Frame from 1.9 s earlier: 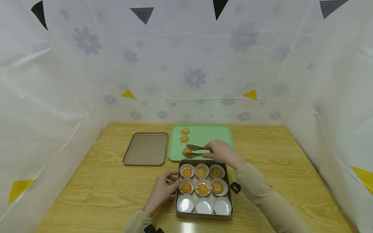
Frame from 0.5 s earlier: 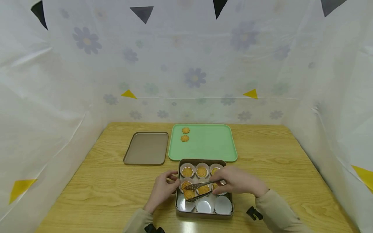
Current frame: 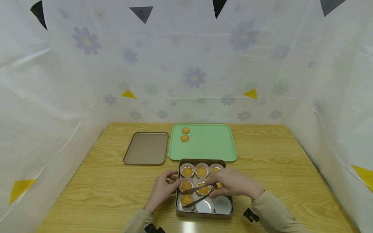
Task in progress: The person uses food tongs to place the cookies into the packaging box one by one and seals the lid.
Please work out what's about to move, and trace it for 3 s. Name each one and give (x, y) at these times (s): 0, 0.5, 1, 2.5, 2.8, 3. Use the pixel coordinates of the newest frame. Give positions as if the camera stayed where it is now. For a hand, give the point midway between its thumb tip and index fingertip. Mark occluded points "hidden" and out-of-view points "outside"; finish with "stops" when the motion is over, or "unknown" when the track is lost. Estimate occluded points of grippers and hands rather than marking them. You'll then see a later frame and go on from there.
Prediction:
metal food tongs: (199, 194) (198, 195) (198, 195) (204, 170) (205, 152) (204, 145)
right hand: (208, 193) (207, 193) (207, 194) (215, 174) (213, 156) (210, 152)

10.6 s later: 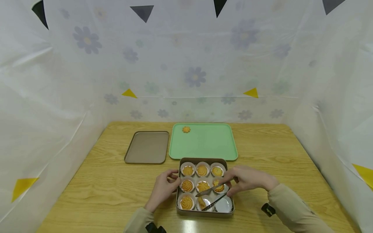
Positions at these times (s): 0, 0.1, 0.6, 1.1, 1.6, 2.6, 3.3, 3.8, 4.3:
metal food tongs: (213, 195) (213, 195) (213, 195) (212, 194) (211, 195) (218, 192) stops
golden swirl cookie: (202, 203) (202, 203) (202, 203) (202, 201) (200, 203) (208, 197) (206, 196) (203, 197) (203, 202)
right hand: (224, 191) (223, 191) (222, 192) (223, 191) (222, 193) (229, 190) (236, 196) (231, 193) (231, 194)

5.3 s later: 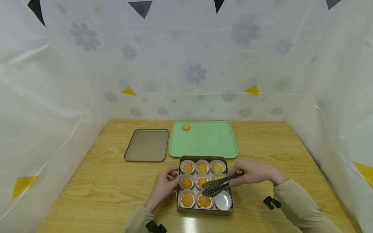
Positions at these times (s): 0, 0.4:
metal food tongs: (219, 184) (214, 164)
right hand: (230, 186) (226, 164)

